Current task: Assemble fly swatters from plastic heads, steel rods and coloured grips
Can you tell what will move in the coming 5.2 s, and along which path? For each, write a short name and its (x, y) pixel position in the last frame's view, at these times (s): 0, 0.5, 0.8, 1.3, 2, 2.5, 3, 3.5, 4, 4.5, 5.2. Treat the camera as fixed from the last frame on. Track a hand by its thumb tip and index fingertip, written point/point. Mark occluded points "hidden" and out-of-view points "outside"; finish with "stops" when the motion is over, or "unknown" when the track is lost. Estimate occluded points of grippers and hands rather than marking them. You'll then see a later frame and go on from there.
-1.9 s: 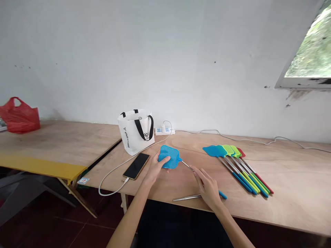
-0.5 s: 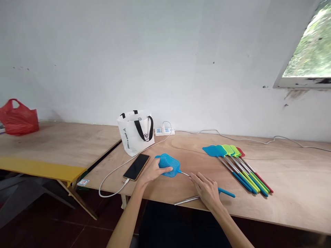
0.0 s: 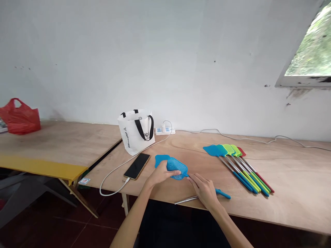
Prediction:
blue fly swatter with steel rod and blue grip: (193, 179) (198, 175) (201, 176) (203, 174) (197, 176) (189, 174) (186, 177) (191, 175) stops
blue plastic swatter head: (161, 160) (161, 160) (161, 160) (161, 160) (161, 160) (161, 160) (161, 160) (161, 160) (161, 160) (161, 160) (163, 168)
steel rod with blue grip: (195, 197) (195, 197) (195, 197) (195, 197) (195, 197) (195, 197) (196, 193) (193, 184) (198, 181) (205, 178) (206, 177)
left hand: (181, 174)/(176, 170) (180, 169)/(175, 170) (180, 170)/(175, 172) (181, 167)/(176, 162) (181, 170)/(175, 167) (175, 165)/(170, 159) (171, 172)/(166, 164) (174, 172)/(172, 166) (166, 165)/(164, 161) (162, 164)/(159, 164) (164, 178)/(157, 161)
right hand: (190, 179)/(186, 176) (192, 177)/(188, 175) (191, 176)/(186, 178) (195, 176)/(189, 170) (194, 177)/(190, 177) (193, 177)/(189, 171) (195, 192)/(196, 194) (188, 183)/(186, 183) (192, 177)/(190, 181) (200, 177)/(198, 179) (201, 176)/(199, 178)

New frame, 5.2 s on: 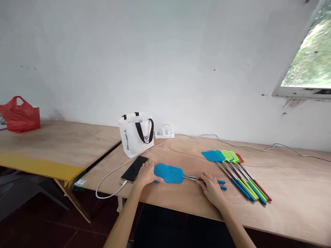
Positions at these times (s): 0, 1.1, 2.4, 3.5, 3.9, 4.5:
blue plastic swatter head: (161, 171) (163, 164) (178, 169) (178, 175) (180, 174) (173, 169)
steel rod with blue grip: (204, 183) (208, 181) (224, 190) (219, 191) (224, 190) (208, 185)
left hand: (161, 182)/(155, 164) (162, 157)/(162, 161) (179, 164)/(175, 172) (182, 177)/(180, 179) (185, 170)/(182, 174) (177, 164)/(172, 169)
right hand: (199, 181)/(197, 183) (200, 177)/(195, 169) (207, 184)/(197, 177) (198, 184)/(193, 185) (201, 183)/(196, 183) (197, 184)/(193, 179)

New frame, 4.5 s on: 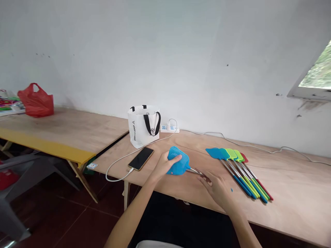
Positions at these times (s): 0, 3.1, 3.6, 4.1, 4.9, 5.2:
blue plastic swatter head: (178, 161) (173, 159) (173, 159) (173, 159) (182, 153) (174, 151)
steel rod with blue grip: (209, 179) (199, 167) (199, 167) (199, 167) (209, 169) (204, 166)

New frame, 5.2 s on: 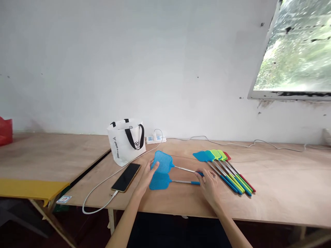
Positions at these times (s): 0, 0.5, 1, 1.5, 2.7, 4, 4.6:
blue plastic swatter head: (162, 163) (153, 165) (113, 160) (127, 156) (110, 159) (159, 171) (124, 160)
steel rod with blue grip: (194, 172) (188, 177) (187, 168) (195, 171) (191, 168) (188, 184) (185, 171)
left hand: (159, 163)/(159, 158) (175, 170)/(180, 169) (134, 156)/(138, 164) (151, 157)/(158, 160) (131, 155)/(136, 162) (181, 177)/(184, 182) (141, 158)/(147, 166)
right hand: (199, 172)/(196, 172) (189, 180)/(185, 175) (206, 173)/(205, 175) (223, 176)/(218, 178) (220, 171)/(216, 172) (184, 185)/(184, 187) (203, 177)/(204, 182)

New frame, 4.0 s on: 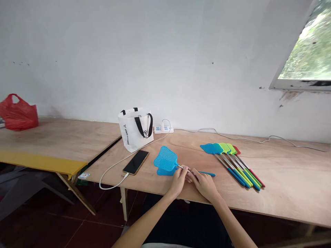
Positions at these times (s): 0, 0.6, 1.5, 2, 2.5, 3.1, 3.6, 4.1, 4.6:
blue fly swatter with steel rod and blue grip: (185, 173) (185, 173) (185, 173) (185, 173) (185, 173) (183, 164) (184, 165) (186, 167) (189, 168)
blue plastic swatter head: (166, 159) (133, 147) (164, 160) (168, 162) (168, 159) (169, 154) stops
steel rod with blue grip: (194, 174) (192, 161) (196, 171) (197, 168) (194, 164) (193, 161) stops
left hand: (188, 166)/(190, 171) (150, 146)/(155, 154) (185, 163)/(191, 168) (191, 168)/(194, 171) (193, 172)/(196, 170) (189, 170)/(194, 184) unknown
right hand: (190, 174)/(190, 176) (210, 169)/(209, 173) (191, 172)/(189, 172) (195, 170)/(192, 162) (196, 172)/(191, 169) (194, 173)/(191, 177) unknown

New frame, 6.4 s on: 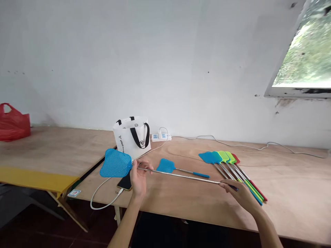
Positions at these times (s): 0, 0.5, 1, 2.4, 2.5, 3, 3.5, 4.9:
blue fly swatter with steel rod and blue grip: (173, 175) (171, 181) (171, 178) (171, 181) (172, 181) (172, 186) (182, 186) (165, 176)
left hand: (135, 161)/(145, 164) (132, 165)/(144, 178) (135, 158)/(141, 170) (146, 163)/(158, 169) (150, 164)/(161, 171) (167, 173)/(177, 184) (178, 177)/(186, 185) (119, 160)/(130, 165)
right hand: (219, 184)/(218, 187) (223, 188)/(233, 200) (224, 189)/(235, 200) (195, 186)/(204, 199) (193, 187)/(202, 200) (186, 190)/(191, 203) (185, 190)/(180, 187) (218, 185)/(216, 186)

